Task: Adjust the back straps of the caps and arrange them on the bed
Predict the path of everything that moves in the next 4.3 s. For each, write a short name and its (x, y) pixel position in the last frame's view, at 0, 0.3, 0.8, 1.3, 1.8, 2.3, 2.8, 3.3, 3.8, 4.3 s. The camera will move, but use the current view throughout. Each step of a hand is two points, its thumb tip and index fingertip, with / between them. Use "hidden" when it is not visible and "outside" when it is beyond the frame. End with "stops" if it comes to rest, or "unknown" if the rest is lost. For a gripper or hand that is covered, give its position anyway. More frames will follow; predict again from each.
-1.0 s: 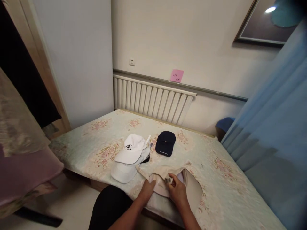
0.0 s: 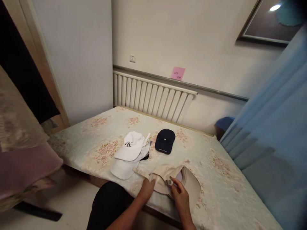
left hand: (155, 179)/(157, 175) (155, 178)/(156, 175) (155, 179)/(156, 175) (155, 179)/(157, 176) (155, 179)/(157, 177) (155, 180)/(158, 179) (156, 180)/(157, 178) (153, 186)/(153, 189) (169, 180)/(168, 184) (171, 182)/(167, 184)
right hand: (173, 185)/(172, 179) (170, 184)/(169, 177) (169, 181)/(170, 175) (169, 181)/(171, 176) (173, 179)/(174, 175) (174, 178)/(175, 174) (173, 180)/(175, 176) (171, 182)/(172, 177) (168, 185)/(169, 180) (170, 186)/(169, 179)

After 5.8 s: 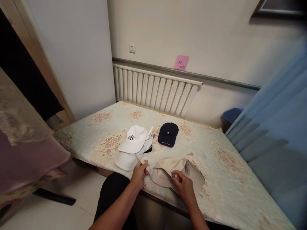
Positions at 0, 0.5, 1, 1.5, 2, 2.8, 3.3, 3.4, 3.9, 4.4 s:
left hand: (149, 162)/(148, 163) (164, 171)/(163, 167) (164, 173)/(164, 176) (165, 175)/(165, 177) (166, 176)/(166, 177) stops

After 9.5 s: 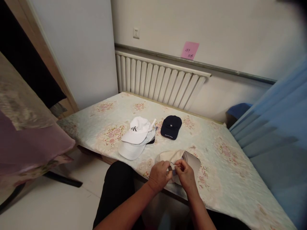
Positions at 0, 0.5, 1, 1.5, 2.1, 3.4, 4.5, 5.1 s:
left hand: (169, 171)/(170, 169) (168, 171)/(170, 169) (167, 171)/(168, 167) (160, 176)/(159, 171) (158, 176)/(159, 174) (158, 178)/(161, 176) (163, 175)/(156, 159) (161, 169)/(157, 157)
right hand: (176, 166)/(175, 165) (182, 161)/(184, 159) (171, 166)/(172, 169) (173, 164)/(173, 166) (173, 165)/(172, 166) (174, 162)/(175, 162) (174, 163)/(172, 163) (174, 164)/(172, 164)

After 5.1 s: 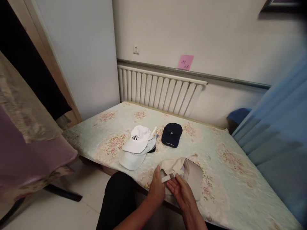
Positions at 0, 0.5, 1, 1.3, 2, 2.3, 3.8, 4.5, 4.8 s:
beige baseball cap: (179, 175) (182, 175) (187, 173) (191, 174) (189, 175) (188, 176) (186, 177) stops
left hand: (162, 180)/(158, 167) (163, 178)/(162, 165) (163, 173)/(165, 157) (170, 174)/(168, 157) (181, 179)/(182, 182) (180, 179)/(180, 184) (180, 179)/(179, 182) stops
right hand: (175, 174)/(174, 174) (179, 165)/(175, 166) (187, 166)/(188, 160) (196, 165)/(196, 158) (196, 168)/(195, 170) (196, 168)/(194, 167) (183, 179)/(183, 170) (183, 178)/(187, 183) (184, 179)/(185, 179)

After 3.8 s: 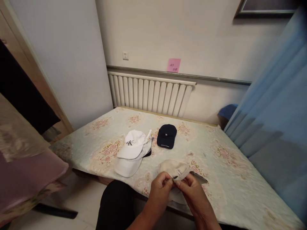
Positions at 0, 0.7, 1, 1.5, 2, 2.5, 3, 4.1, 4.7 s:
right hand: (176, 181)/(176, 172) (176, 180)/(180, 185) (177, 180)/(179, 180) (178, 180)/(179, 182) (178, 180)/(180, 181) (176, 178)/(177, 179) (180, 177)/(178, 181) (175, 185)/(175, 185) (176, 184)/(176, 181)

